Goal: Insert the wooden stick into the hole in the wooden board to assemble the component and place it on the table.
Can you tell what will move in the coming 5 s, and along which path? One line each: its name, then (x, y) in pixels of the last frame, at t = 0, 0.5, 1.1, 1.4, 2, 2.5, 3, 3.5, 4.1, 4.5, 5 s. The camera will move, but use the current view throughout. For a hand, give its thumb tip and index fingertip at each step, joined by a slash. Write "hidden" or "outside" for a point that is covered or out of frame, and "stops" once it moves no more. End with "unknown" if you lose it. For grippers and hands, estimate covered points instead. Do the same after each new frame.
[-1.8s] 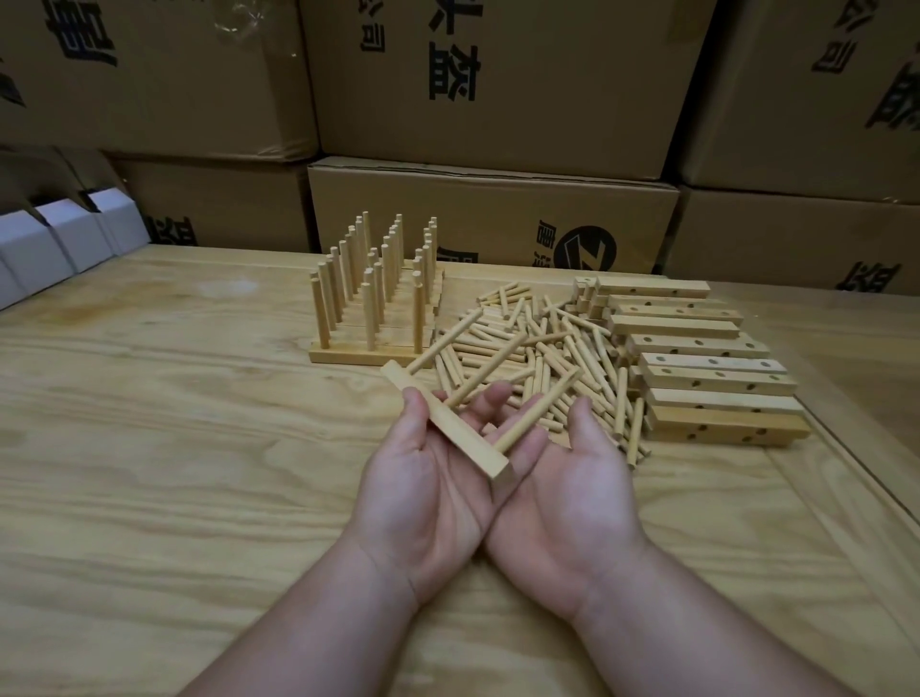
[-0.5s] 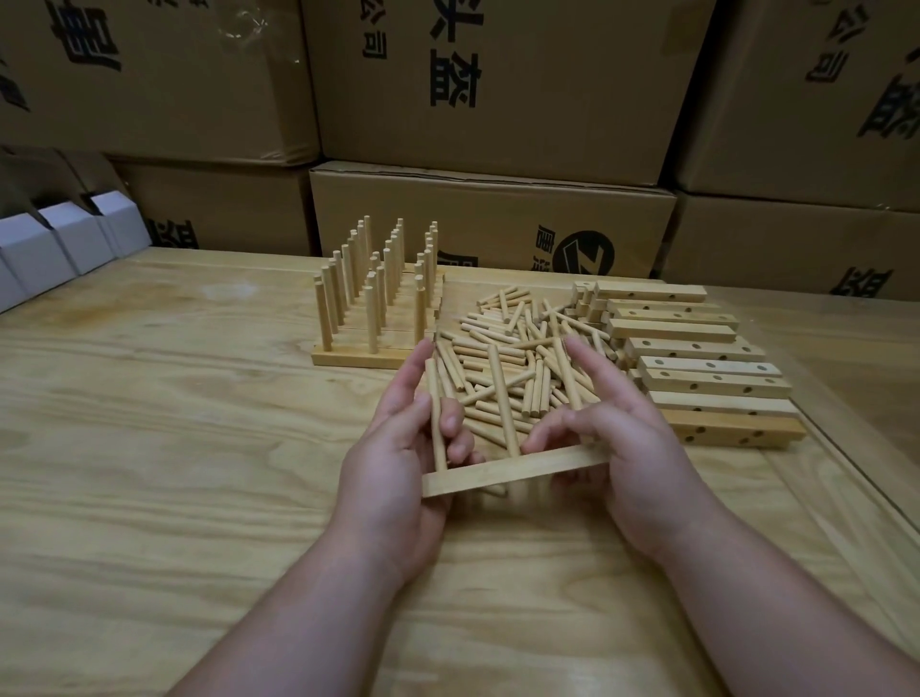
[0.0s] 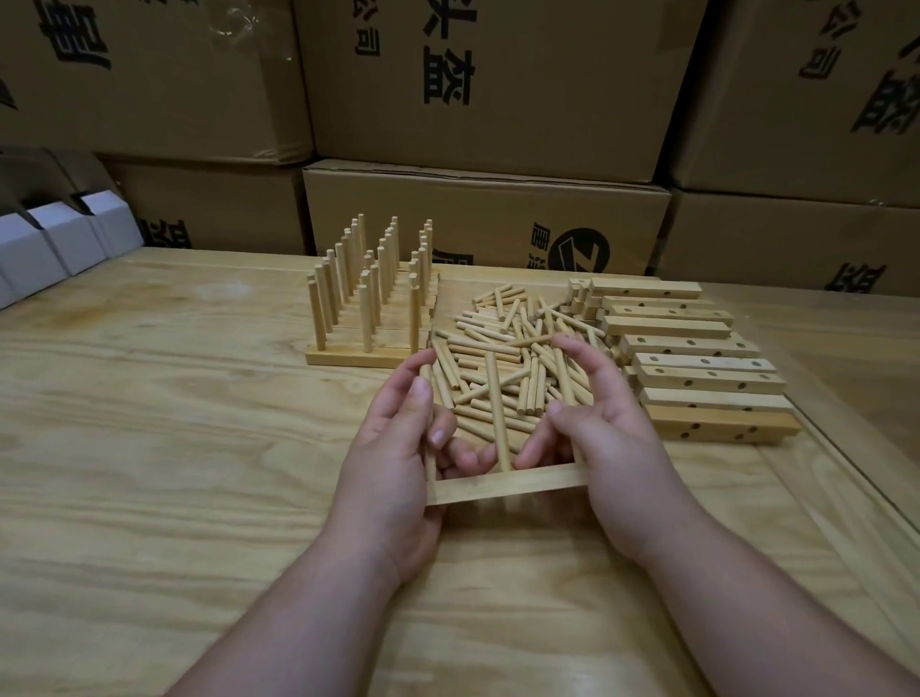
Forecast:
wooden board with three pegs: (505, 471) (499, 474) (473, 447) (465, 354) (349, 368) (363, 379) (358, 380) (357, 365) stops
left hand: (426, 378)/(439, 354) (421, 381)/(433, 358) (361, 378)/(385, 355) (345, 376)/(398, 364) (384, 380)/(409, 365) (376, 381)/(405, 366) (385, 398)/(396, 367) (383, 399)/(399, 366) (387, 399)/(401, 363) stops
right hand: (547, 399)/(542, 338) (551, 402)/(548, 340) (527, 458)/(514, 431) (524, 398)/(517, 346) (401, 373)/(392, 356) (430, 368)/(423, 358) (413, 366)/(418, 370) (411, 355)/(421, 363) (417, 356)/(423, 359) (421, 363)/(420, 359) (409, 365)/(411, 367)

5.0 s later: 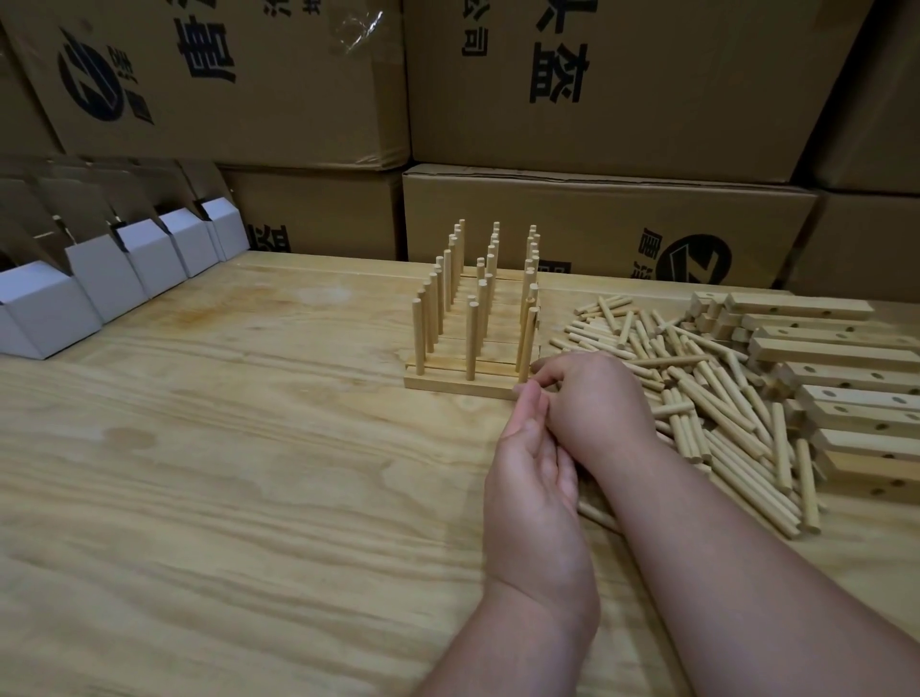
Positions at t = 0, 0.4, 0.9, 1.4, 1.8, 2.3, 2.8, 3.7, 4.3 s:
darker wooden board with three holes: (877, 469) (877, 469) (877, 469) (877, 469) outside outside outside outside (630, 429)
left hand: (522, 421)/(532, 379) (529, 422)/(550, 378) (694, 481)/(719, 562) (743, 504)/(728, 565) (742, 503)/(710, 568) (671, 487)/(660, 517) (647, 488)/(636, 440) (774, 525)/(735, 404) (596, 423)/(634, 426)
right hand: (524, 383)/(525, 385) (547, 355)/(550, 363) (916, 448)/(902, 446) (870, 454)/(844, 440) (822, 493)/(814, 453) (823, 482)/(816, 448) (808, 470)/(823, 446) outside (860, 494)/(904, 550)

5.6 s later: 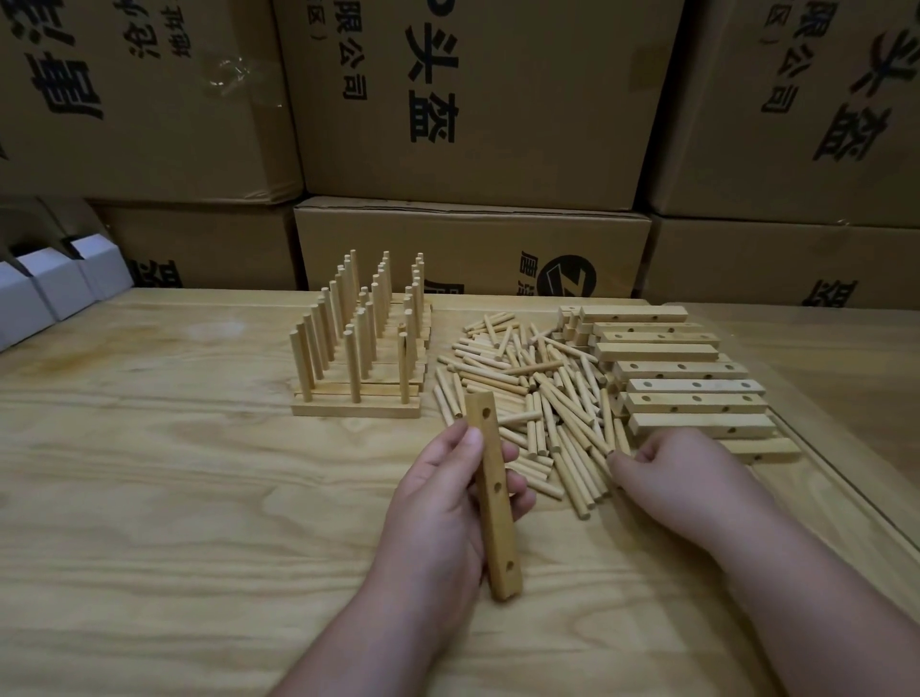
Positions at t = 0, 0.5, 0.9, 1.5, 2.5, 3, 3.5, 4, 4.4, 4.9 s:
darker wooden board with three holes: (493, 493) (492, 505) (488, 511) (496, 520) (458, 495) (451, 498) (455, 500) (464, 504) (455, 501) (453, 501)
wooden stick: (621, 448) (581, 424) (541, 439) (567, 433) (476, 390) (469, 395) (481, 398) (493, 403) (458, 396) (451, 395)
wooden stick: hidden hidden hidden (574, 487) (565, 483) (509, 453) (512, 468) (512, 472) (488, 459) (483, 454)
wooden stick: hidden hidden hidden hidden hidden (574, 496) (574, 496) (574, 496) (569, 482) (581, 466)
left hand: (481, 434)/(491, 419) (483, 438)/(521, 432) (483, 439)/(500, 442) (501, 447)/(507, 450) (446, 422)/(475, 418) (430, 426)/(456, 427) (438, 425)/(471, 427) (444, 426)/(479, 425) (426, 431)/(467, 424) (423, 431)/(461, 427)
right hand: (607, 456)/(635, 487) (579, 428)/(591, 447) (547, 453)/(561, 464) (548, 432)/(565, 450) (532, 488)/(550, 494) (537, 453)/(534, 436) (535, 462)/(534, 465) (512, 432)/(550, 487) (555, 483)/(606, 505) (603, 485)/(623, 499)

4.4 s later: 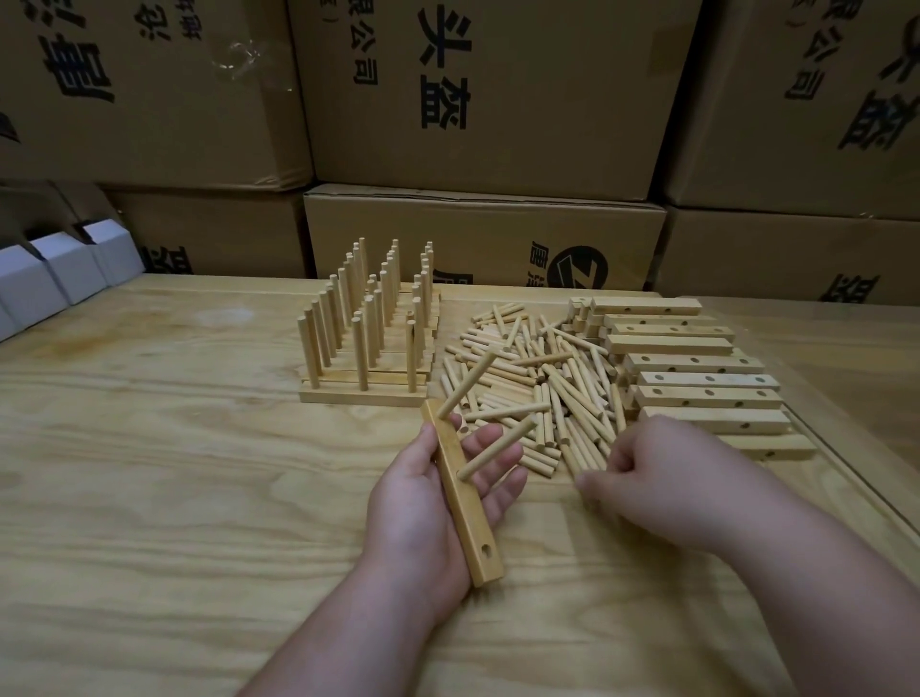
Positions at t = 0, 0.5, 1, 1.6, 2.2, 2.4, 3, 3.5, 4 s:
darker wooden board with three holes: (461, 490) (460, 490) (451, 487) (455, 488) (451, 487) (452, 488) (432, 472) (415, 389) (356, 416)
wooden stick: (467, 384) (459, 383) (442, 382) (461, 382) (453, 384) (452, 383) (406, 374) (371, 308) (297, 374)
wooden stick: (496, 448) (491, 444) (475, 436) (495, 444) (485, 442) (482, 439) (458, 422) (443, 340) (355, 372)
wooden stick: (578, 474) (590, 458) (541, 503) (523, 508) (517, 509) (518, 508) (516, 475) (511, 365) (412, 374)
left hand: (434, 419)/(474, 413) (431, 419)/(468, 416) (425, 421)/(458, 418) (428, 419)/(464, 415) (420, 418)/(456, 414) (420, 419)/(455, 413) (390, 422)/(419, 408) (423, 420)/(434, 443) (433, 426)/(436, 491)
right hand: (563, 474)/(614, 498) (613, 477)/(633, 492) (575, 482)/(557, 467) (531, 488)/(517, 474) (511, 476)/(545, 490) (506, 447)/(558, 500) (458, 538)/(492, 539) (474, 421)/(487, 429) (410, 417)/(425, 418)

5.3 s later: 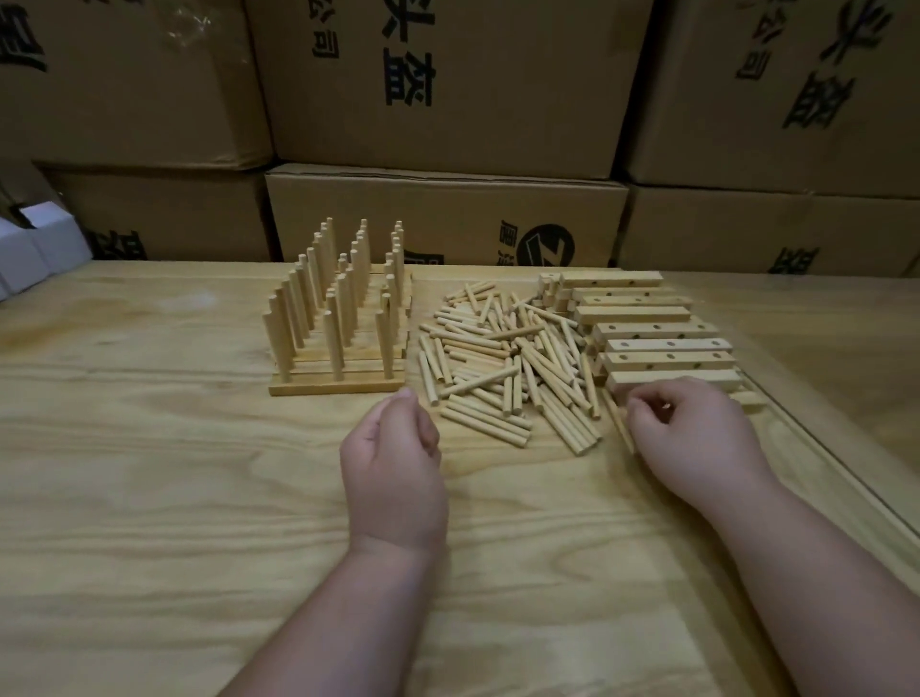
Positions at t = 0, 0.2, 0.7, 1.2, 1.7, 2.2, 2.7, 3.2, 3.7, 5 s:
pale wooden board with three holes: (745, 402) (745, 402) (672, 414) (523, 392) (467, 428) (474, 442) (469, 467) (474, 489) (473, 501) (486, 518)
wooden stick: (620, 423) (620, 423) (620, 423) (620, 423) (591, 426) (609, 402) (534, 372) (524, 389) (535, 402) (526, 423)
left hand: (409, 396)/(424, 448) (403, 397)/(424, 449) (402, 397)/(419, 447) (529, 420)/(534, 379) (448, 381)/(493, 384) (469, 400)/(477, 386) (453, 385)/(488, 414) (443, 380)/(495, 461) (469, 382)/(489, 416) (481, 398)/(502, 452)
right hand: (636, 399)/(626, 400) (655, 396)/(642, 401) (613, 429)/(582, 401) (535, 351)/(531, 336) (588, 419)/(601, 435) (593, 373)/(593, 397) (527, 360)/(523, 374) (498, 396)/(491, 396) (508, 395)/(506, 398) (512, 419)/(564, 469)

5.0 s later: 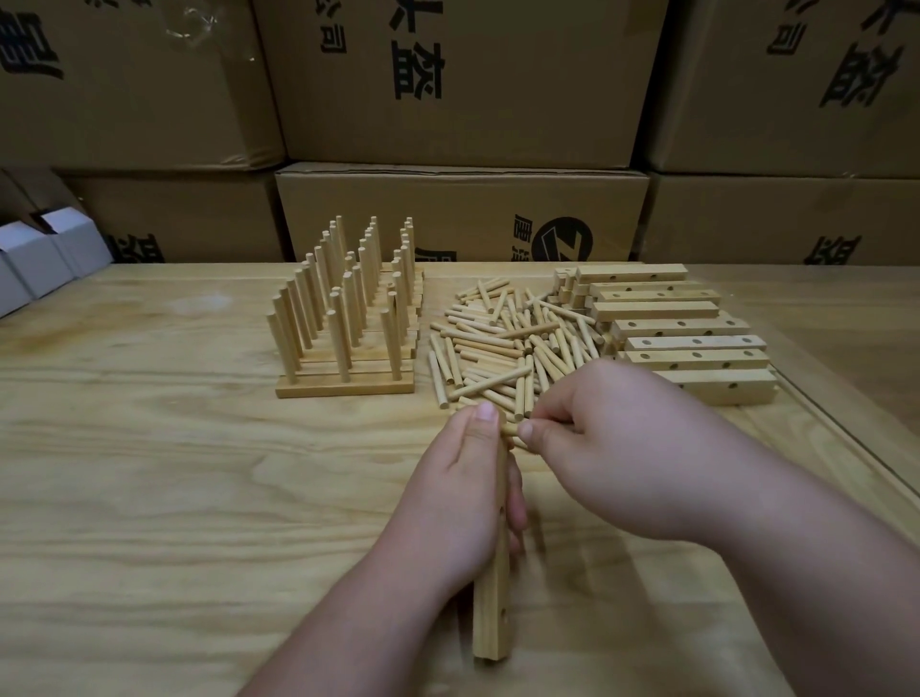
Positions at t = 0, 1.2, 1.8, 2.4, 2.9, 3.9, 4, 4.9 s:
pale wooden board with three holes: (493, 532) (520, 506) (485, 432) (458, 451) (468, 461) (465, 478) (464, 478) (456, 477)
wooden stick: (535, 430) (561, 398) (466, 333) (477, 339) (509, 350) (505, 368) (503, 368) (483, 361)
wooden stick: hidden hidden (557, 440) (549, 387) (527, 419) (516, 433) (516, 434) (500, 437)
left hand: (489, 401)/(512, 459) (497, 406)/(536, 431) (440, 389)/(460, 378) (429, 412)/(470, 383) (456, 400)/(502, 389) (425, 394)/(474, 442) (426, 394)/(475, 440) (415, 390)/(465, 428)
right hand: (522, 424)/(578, 479) (549, 349)/(552, 373) (548, 443)/(585, 453) (581, 377)/(569, 395) (520, 410)/(520, 427) (495, 417)/(509, 448) (497, 416)/(506, 444) (494, 419)/(500, 448)

